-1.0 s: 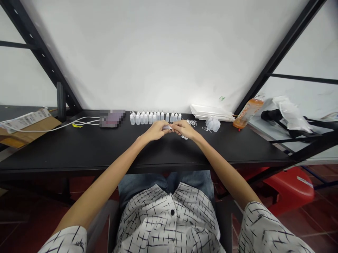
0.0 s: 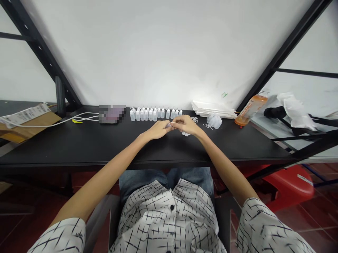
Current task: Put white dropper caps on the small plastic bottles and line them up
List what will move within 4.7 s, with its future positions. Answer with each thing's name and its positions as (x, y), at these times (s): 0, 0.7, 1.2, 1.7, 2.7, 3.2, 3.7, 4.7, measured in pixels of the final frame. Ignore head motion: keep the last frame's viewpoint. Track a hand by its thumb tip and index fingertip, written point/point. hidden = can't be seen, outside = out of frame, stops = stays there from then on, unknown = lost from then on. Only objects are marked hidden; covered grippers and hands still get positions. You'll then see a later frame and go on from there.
small translucent plastic bottle: (169, 125) (169, 126) (170, 125) (171, 125) (164, 119) (166, 116) (162, 116) (168, 120)
left hand: (175, 127)/(168, 130) (175, 128)/(169, 131) (172, 128)/(172, 128) (178, 128)/(175, 129) (169, 107)/(167, 118) (172, 112)/(170, 119) (163, 104)/(164, 117) (171, 120)/(173, 124)
right hand: (170, 124)/(174, 128) (169, 124)/(174, 129) (168, 120)/(178, 129) (171, 121)/(179, 126) (167, 122)/(170, 121) (164, 128)/(164, 127) (172, 118)/(173, 118) (175, 117)/(174, 116)

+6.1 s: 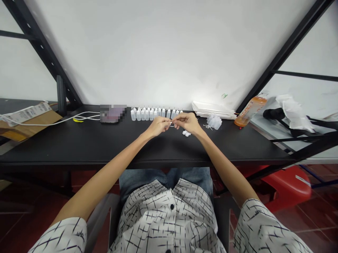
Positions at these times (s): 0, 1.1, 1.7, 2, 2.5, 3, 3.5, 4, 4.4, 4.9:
small translucent plastic bottle: (168, 124) (166, 122) (164, 121) (167, 119) (160, 115) stops
left hand: (171, 123)/(171, 128) (169, 117)/(172, 120) (167, 115)/(170, 119) (156, 115)/(158, 121) (152, 113)/(154, 122) (153, 114)/(154, 123) (154, 119)/(152, 125) stops
right hand: (172, 122)/(172, 122) (171, 119)/(171, 120) (169, 117)/(170, 118) (171, 113)/(172, 115) (163, 110)/(160, 111) (168, 103)/(166, 102) (217, 105)/(217, 106) (209, 113)/(211, 113) (210, 114)/(211, 114) (213, 111)/(217, 112)

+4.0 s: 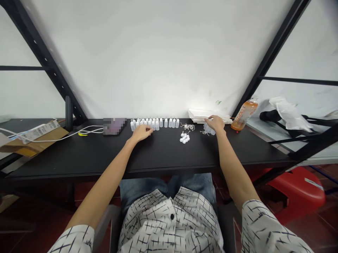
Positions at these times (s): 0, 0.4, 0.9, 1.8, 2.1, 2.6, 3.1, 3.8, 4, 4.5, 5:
small translucent plastic bottle: hidden hidden hidden hidden (203, 125) (163, 130) (161, 131) (162, 132) (165, 135) stops
thin white string loop: hidden hidden hidden hidden hidden hidden hidden (181, 127) (173, 129) (169, 133) (169, 135)
left hand: (153, 129)/(150, 135) (153, 130)/(151, 134) (154, 129)/(151, 135) (154, 130)/(151, 135) (156, 128)/(153, 134) (169, 130)/(167, 135) (166, 132)/(162, 136) (168, 135)/(165, 137) (170, 138)/(168, 137) (170, 138)/(167, 138) (170, 139)/(167, 143)
right hand: (205, 119)/(208, 119) (206, 120)/(207, 120) (209, 117)/(212, 118) (206, 125)/(207, 126) (203, 121)/(204, 121) (162, 127)/(165, 128) (190, 130)/(187, 130) (180, 128)/(181, 129) (174, 130)/(175, 131) (170, 135)/(169, 136) (170, 137)/(169, 137)

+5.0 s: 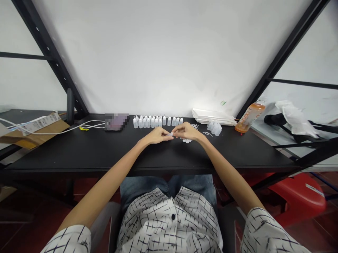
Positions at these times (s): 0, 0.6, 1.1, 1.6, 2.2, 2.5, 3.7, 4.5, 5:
small translucent plastic bottle: (170, 135) (170, 132) (167, 132) (165, 132) (164, 130) (168, 126) (170, 128) stops
left hand: (174, 138)/(170, 141) (174, 128)/(165, 136) (169, 124)/(166, 135) (168, 123)/(164, 132) (167, 122)/(165, 131) (171, 124)/(168, 129) (171, 121)/(165, 132) (173, 125)/(166, 133) (172, 127)/(170, 133)
right hand: (173, 135)/(172, 136) (173, 133)/(172, 134) (169, 133)/(170, 135) (167, 133)/(168, 135) (168, 130)/(167, 133) (171, 127)/(171, 130) (173, 131)/(170, 127) (171, 131)/(171, 129) (172, 129)/(173, 128)

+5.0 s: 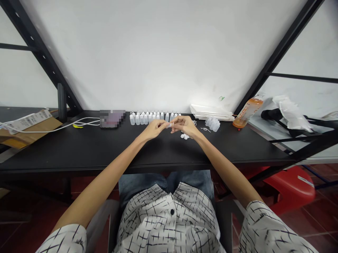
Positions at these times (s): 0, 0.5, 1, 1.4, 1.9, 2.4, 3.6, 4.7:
left hand: (170, 123)/(168, 130) (170, 125)/(171, 123) (169, 125)/(172, 122) (169, 124)/(172, 123) (171, 123)/(170, 121) (167, 119)/(165, 120) (168, 129)/(165, 131) (167, 133)/(171, 134)
right hand: (170, 126)/(171, 124) (170, 124)/(172, 122) (170, 124)/(170, 122) (171, 124)/(170, 119) (174, 116)/(174, 113) (185, 117)/(184, 119) (170, 122)/(170, 123) (166, 122)/(174, 133)

